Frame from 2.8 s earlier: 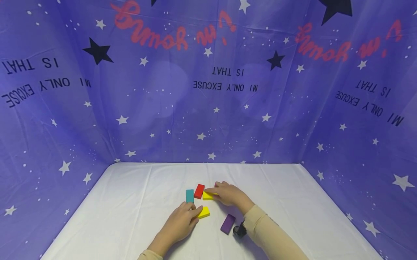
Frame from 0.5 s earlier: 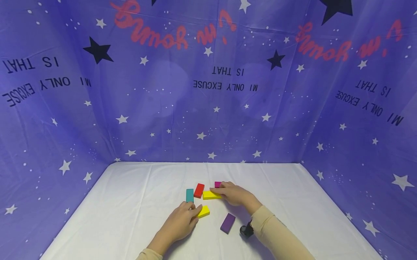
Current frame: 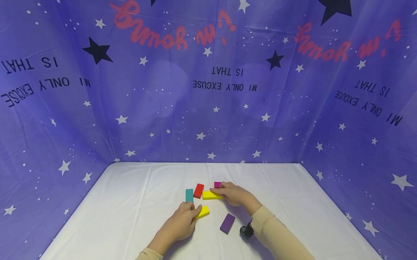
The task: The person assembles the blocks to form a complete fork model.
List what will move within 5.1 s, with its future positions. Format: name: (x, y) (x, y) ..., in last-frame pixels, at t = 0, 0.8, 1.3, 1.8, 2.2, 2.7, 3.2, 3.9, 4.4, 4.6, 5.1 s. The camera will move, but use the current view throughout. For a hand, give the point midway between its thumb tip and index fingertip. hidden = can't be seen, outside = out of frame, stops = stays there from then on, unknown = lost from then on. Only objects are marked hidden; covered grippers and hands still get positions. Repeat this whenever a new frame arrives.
yellow block: (201, 212) (201, 213) (201, 213) (201, 216) (201, 216) (204, 213) (209, 206) (212, 207) stops
left hand: (199, 215) (199, 215) (200, 217) (201, 220) (203, 220) (203, 216) (208, 209) (211, 210) (214, 212) stops

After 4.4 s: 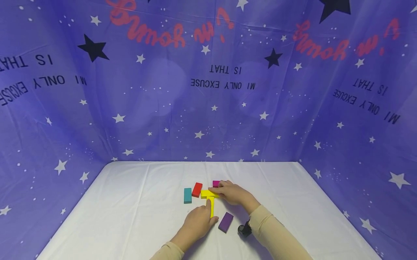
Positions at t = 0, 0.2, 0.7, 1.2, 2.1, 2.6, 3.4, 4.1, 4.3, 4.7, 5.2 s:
left hand: (212, 211) (212, 211) (213, 211) (213, 211) (214, 211) (214, 211) (214, 211) (214, 211) (214, 210) (209, 202) (210, 203)
right hand: (213, 194) (213, 194) (213, 194) (212, 194) (213, 194) (213, 194) (212, 194) (213, 194) (213, 193) (217, 192) (220, 189)

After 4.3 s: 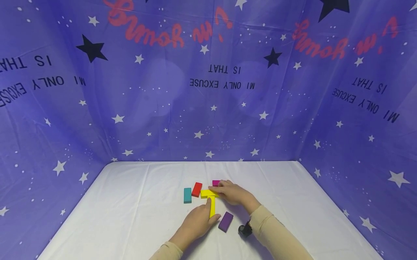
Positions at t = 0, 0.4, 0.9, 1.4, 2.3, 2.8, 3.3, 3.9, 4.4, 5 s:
left hand: (213, 210) (208, 202) (210, 203) stops
right hand: (213, 193) (216, 191) (220, 189) (220, 189) (221, 189) (221, 189) (221, 190) (223, 198) (224, 209) (226, 214)

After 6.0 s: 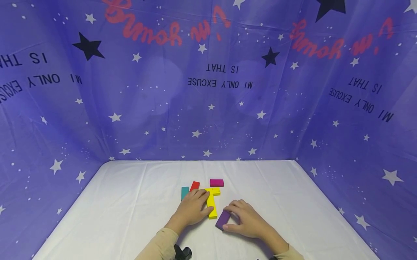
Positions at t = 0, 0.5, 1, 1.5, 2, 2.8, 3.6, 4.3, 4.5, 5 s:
dark purple block: (223, 220) (223, 219) (224, 219) (224, 218) (224, 219) (224, 220) (222, 224) (214, 232) stops
right hand: (222, 220) (220, 219) (221, 218) (221, 221) (220, 222) (221, 222) (218, 227) (211, 235) stops

